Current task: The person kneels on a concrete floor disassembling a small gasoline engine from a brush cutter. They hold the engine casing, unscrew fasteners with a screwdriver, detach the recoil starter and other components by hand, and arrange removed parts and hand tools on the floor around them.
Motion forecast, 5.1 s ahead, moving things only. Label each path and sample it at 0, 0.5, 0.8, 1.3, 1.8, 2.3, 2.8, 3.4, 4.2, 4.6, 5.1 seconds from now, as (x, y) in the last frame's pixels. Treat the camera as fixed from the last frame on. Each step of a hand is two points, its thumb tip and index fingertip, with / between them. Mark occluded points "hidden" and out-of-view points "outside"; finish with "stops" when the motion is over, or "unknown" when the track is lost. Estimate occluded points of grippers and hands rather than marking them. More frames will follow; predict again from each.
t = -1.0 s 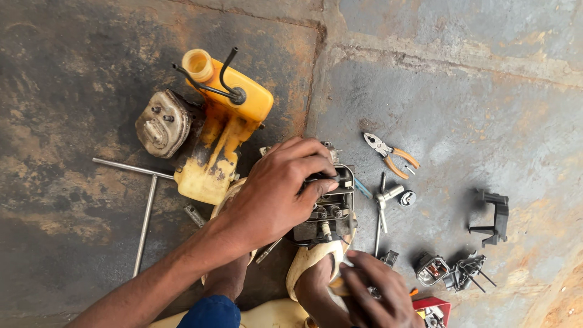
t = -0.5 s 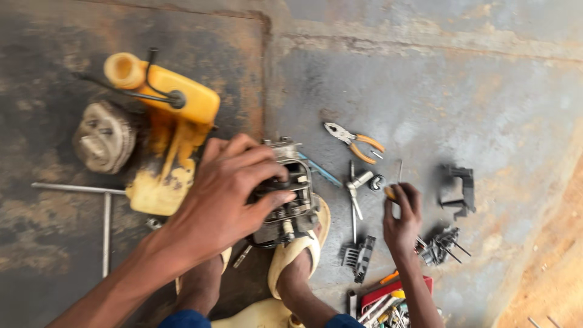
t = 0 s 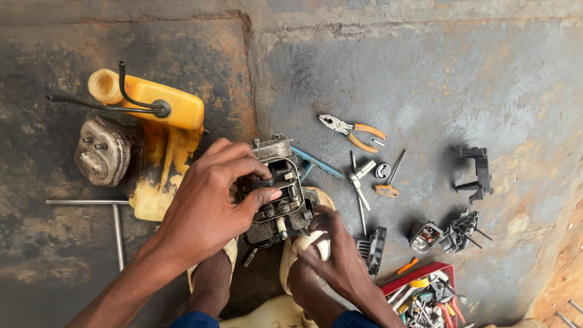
small gasoline engine block: (276, 193) (272, 192) (274, 181) (278, 151) (278, 153) (273, 160) (288, 164) (262, 169) (290, 160) (305, 155) (275, 156)
left hand: (275, 196)/(265, 178) (270, 192)/(260, 176) (255, 188)/(242, 175) (252, 228)/(254, 221) (254, 230)/(244, 224) (244, 244)/(247, 229) (254, 229)/(253, 212) (266, 228)/(260, 205) unknown
right hand: (298, 246)/(317, 205) (298, 235)/(317, 198) (305, 219)/(319, 182) (298, 119)/(277, 98) (294, 243)/(305, 233) (269, 241)/(271, 230) (291, 246)/(292, 236) (293, 255)/(280, 237) unknown

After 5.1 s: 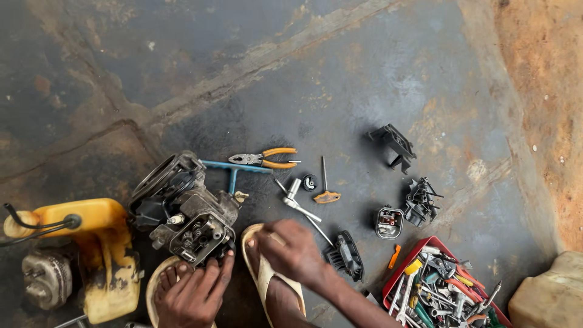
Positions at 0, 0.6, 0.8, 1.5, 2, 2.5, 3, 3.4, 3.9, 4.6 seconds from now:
small gasoline engine block: (182, 208) (182, 207) (183, 206) (172, 207) (169, 211) (169, 209) (166, 211) (163, 211) (164, 209) (171, 208)
small round black cam pulley: (310, 182) (315, 186) (309, 202) (220, 258) (213, 253) (215, 252) (207, 256) (204, 259) (210, 254) (217, 252)
left hand: (211, 272)/(225, 253) (216, 272)/(227, 254) (216, 273)/(225, 255) (211, 283)/(212, 267) (208, 281)/(206, 273) (206, 282)/(208, 268) (203, 287)/(204, 269) (202, 285)/(201, 268) (208, 282)/(205, 267) (211, 276)/(209, 261)
right hand: (262, 244)/(261, 233) (306, 198)/(311, 174) (309, 218)/(311, 188) (222, 278)/(225, 242) (210, 270)/(218, 250) (230, 260)/(215, 258) (234, 265)/(207, 260) (233, 267)/(203, 255) (234, 260)/(211, 249) (228, 256)/(224, 242)

